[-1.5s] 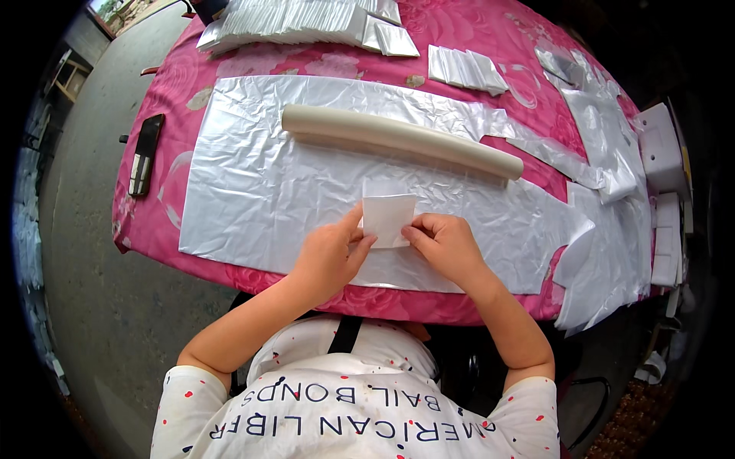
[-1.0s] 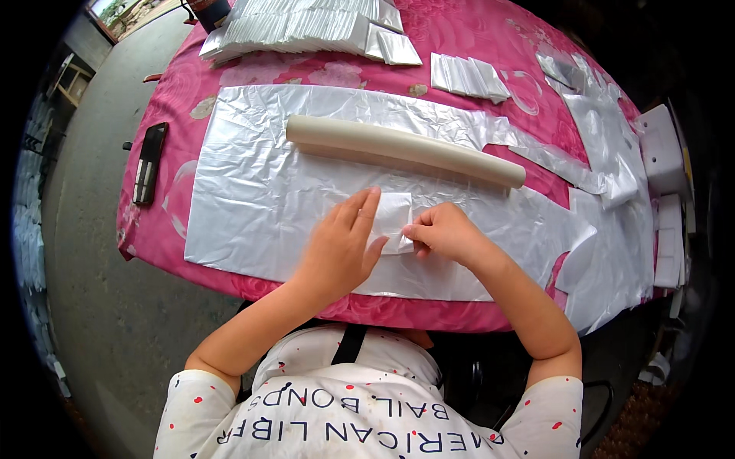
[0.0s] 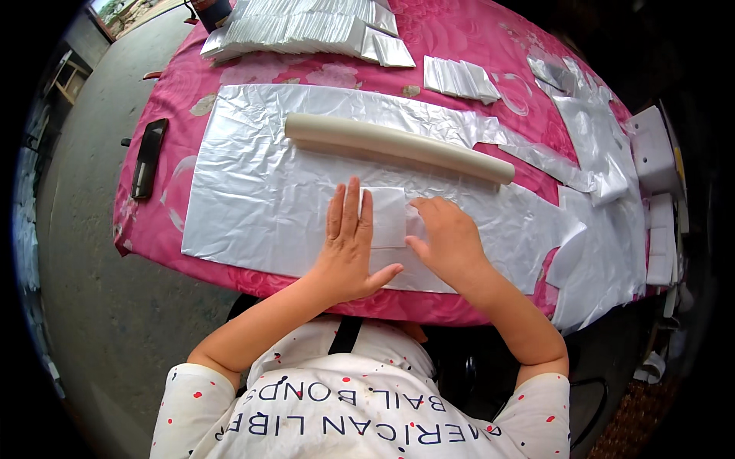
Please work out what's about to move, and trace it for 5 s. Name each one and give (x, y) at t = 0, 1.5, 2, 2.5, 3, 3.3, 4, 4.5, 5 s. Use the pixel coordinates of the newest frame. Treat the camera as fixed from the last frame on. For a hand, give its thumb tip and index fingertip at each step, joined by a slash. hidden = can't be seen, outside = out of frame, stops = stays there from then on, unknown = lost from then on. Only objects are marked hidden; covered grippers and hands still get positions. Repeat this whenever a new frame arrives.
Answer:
white plastic pipe: (402, 143) (402, 143) (407, 151) (418, 228) (430, 232) (440, 230) (455, 236) (457, 232) (444, 235)
small folded plastic apron packet: (385, 217) (477, 89) (484, 82) stops
translucent plastic apron: hidden hidden hidden hidden (584, 266) (592, 267) (595, 268) (508, 247) (345, 221)
left hand: (397, 268)/(369, 196) (330, 314)/(336, 293) (344, 296)/(354, 272) (418, 264)/(418, 196) (429, 260)/(429, 194) (439, 262)/(436, 199) (456, 274)/(466, 221) (468, 279)/(464, 254) (241, 204)/(243, 203)
right hand: (406, 243)/(414, 206) (487, 86)/(492, 87) (446, 181)/(450, 152) (464, 266)/(479, 231) (561, 265)/(564, 260) (602, 264)/(609, 257) (582, 261)/(586, 256) (460, 292)/(467, 280) (440, 324)/(459, 312)

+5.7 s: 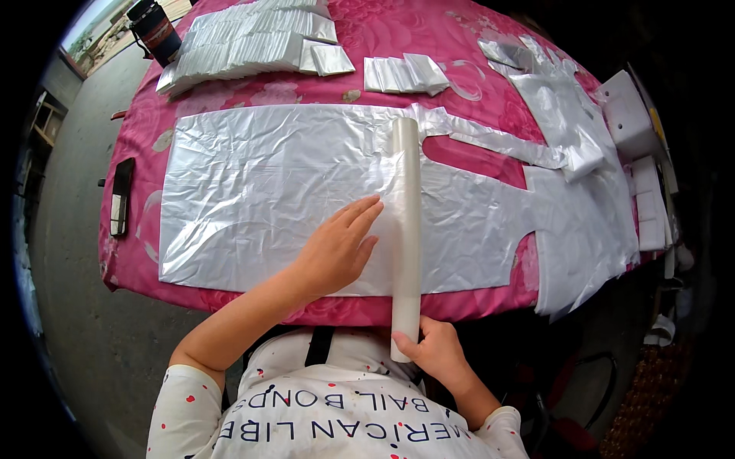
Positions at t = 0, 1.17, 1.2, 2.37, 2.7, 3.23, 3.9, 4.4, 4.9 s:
white plastic pipe: (407, 238) (404, 238) (404, 238) (400, 237) (298, 221) (204, 224) (250, 185) (285, 267) (285, 273)
translucent plastic apron: (333, 224) (372, 168) (370, 169) (366, 189) (290, 200) (196, 182) (245, 148) (296, 237) (299, 240)
left hand: (368, 239)/(381, 202) (387, 249)/(386, 210) (388, 248)/(387, 210) (362, 117)/(374, 132) (218, 160)/(238, 156) (199, 310)/(177, 283) (220, 279)/(246, 261) (247, 327)/(279, 339) (250, 338)/(276, 342)
right hand: (393, 336)/(405, 328) (412, 55)/(399, 46) (369, 66)/(361, 57) (406, 264)/(401, 220) (247, 324)/(229, 286) (186, 240)/(175, 213) (207, 187)/(226, 170) (349, 138)/(357, 134) (336, 175)/(338, 181)

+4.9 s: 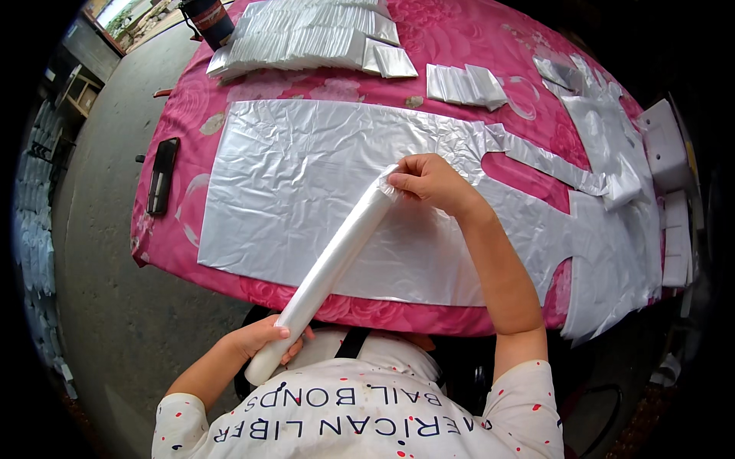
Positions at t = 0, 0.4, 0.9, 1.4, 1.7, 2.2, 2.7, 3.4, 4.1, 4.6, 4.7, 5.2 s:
white plastic pipe: (327, 271) (333, 310) (371, 260) (386, 216) (382, 220) (456, 200) (395, 160) (394, 154) stops
translucent plastic apron: (348, 241) (457, 201) (400, 210) (397, 195) (391, 201) (392, 219) (391, 222) (389, 255) (391, 208) (394, 202) (392, 204) (395, 228)
left hand: (287, 333)/(309, 337) (270, 363)/(287, 361) (330, 281)/(337, 247) (369, 335)/(389, 282) (380, 342)/(398, 293) (374, 331)/(397, 297) (382, 328)/(407, 307) (360, 325)/(385, 301) (391, 278)/(382, 218) (383, 263)/(390, 221) (381, 256)/(390, 220) (377, 265)/(396, 246)
right hand: (391, 180)/(391, 186) (510, 135)/(508, 140) (449, 132)/(449, 136) (430, 126)/(436, 118) (401, 235)/(400, 194) (483, 235)/(484, 200) (416, 176)/(403, 148) (410, 278)/(389, 257) (404, 227)/(408, 232) (409, 242)/(400, 212) (414, 233)/(399, 207) (416, 237)/(400, 223)

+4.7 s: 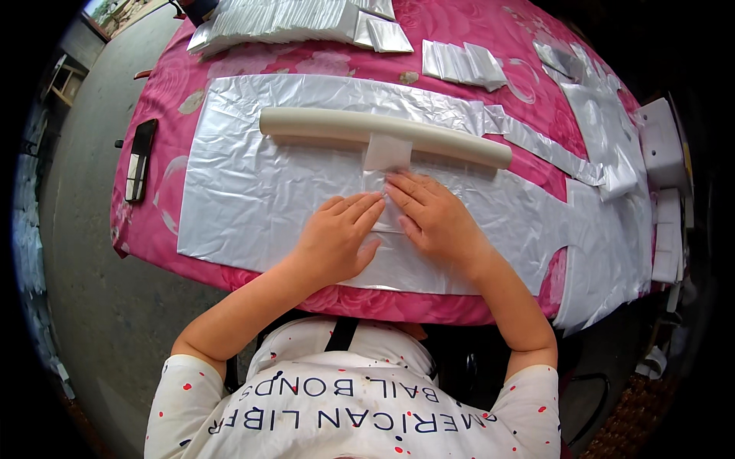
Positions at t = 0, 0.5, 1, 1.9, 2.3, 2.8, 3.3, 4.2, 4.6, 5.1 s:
white plastic pipe: (388, 131) (388, 131) (388, 131) (388, 131) (388, 131) (388, 131) (388, 131) (389, 144) (385, 201) (435, 224)
translucent plastic apron: (385, 186) (387, 212) (380, 246) (378, 210) (380, 210) (312, 305) (412, 148) (489, 64) stops
left hand: (371, 241)/(382, 203) (368, 251)/(389, 232) (357, 279)/(374, 252) (399, 249)/(379, 185) (405, 259)/(377, 186) (303, 321)/(320, 283) (316, 304)/(299, 237) (359, 280)/(367, 234) (422, 282)/(429, 235) (449, 300)/(453, 237)
right hand: (408, 218)/(392, 189) (409, 222)/(392, 206) (403, 262)/(392, 249) (397, 221)/(398, 225) (406, 238)/(419, 231) (376, 293)/(375, 272) (437, 160)/(432, 141) (465, 192)/(470, 160) (482, 260)/(489, 226) (589, 257)/(593, 251)

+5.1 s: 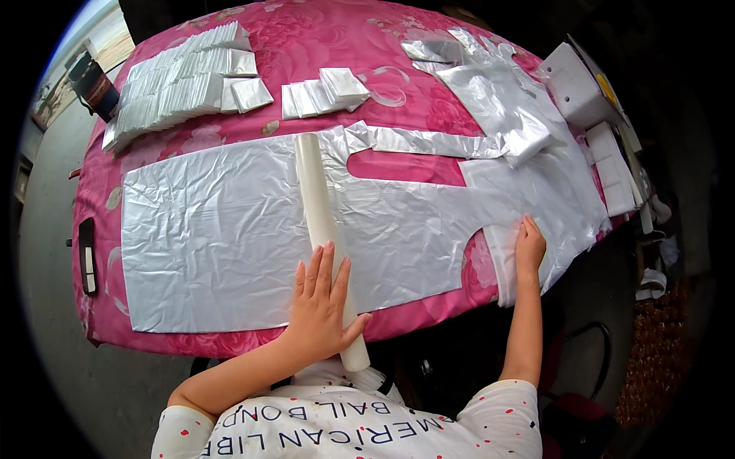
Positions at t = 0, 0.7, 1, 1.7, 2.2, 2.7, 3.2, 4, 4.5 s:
white plastic pipe: (326, 252) (324, 245) (326, 254) (349, 253) stops
translucent plastic apron: (534, 224) (350, 261) (251, 270) (266, 256) (287, 237) (301, 211) (271, 206) (286, 209) (287, 225)
left hand: (365, 318)/(345, 260) (282, 283)/(288, 273) (158, 273)/(160, 264) (326, 264)/(320, 222) (331, 265)/(321, 226) (333, 266)/(323, 228) (336, 263)/(325, 226) (301, 228)/(289, 187) (321, 239)/(322, 205)
right hand: (522, 225)/(525, 218) (318, 356)/(312, 332) (348, 350)/(373, 328) (356, 362)/(370, 350) (334, 177)/(342, 201) (485, 107)/(474, 95) (156, 255)/(158, 239) (379, 139)/(373, 115) (398, 220)/(405, 174)

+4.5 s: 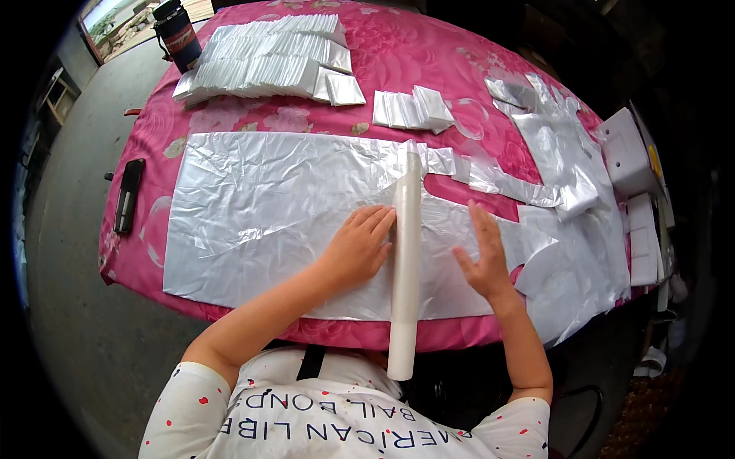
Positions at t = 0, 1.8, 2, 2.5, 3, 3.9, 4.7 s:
white plastic pipe: (407, 264) (220, 224) (240, 210) (276, 243) (273, 302) (260, 364) (322, 246)
translucent plastic apron: (356, 224) (212, 183) (237, 175) (286, 206) (286, 271) (397, 225) (343, 225)
left hand: (385, 245)/(394, 214) (212, 338)/(248, 309) (248, 327)/(257, 312) (250, 308)/(269, 303) (231, 349)/(268, 359) (214, 394)/(225, 383) (320, 357)/(342, 311)
right hand: (459, 245)/(476, 205) (189, 203)/(201, 185) (206, 202)/(222, 179) (254, 228)/(269, 213) (341, 191)/(339, 198) (453, 155)/(451, 158) (383, 157)/(382, 157)

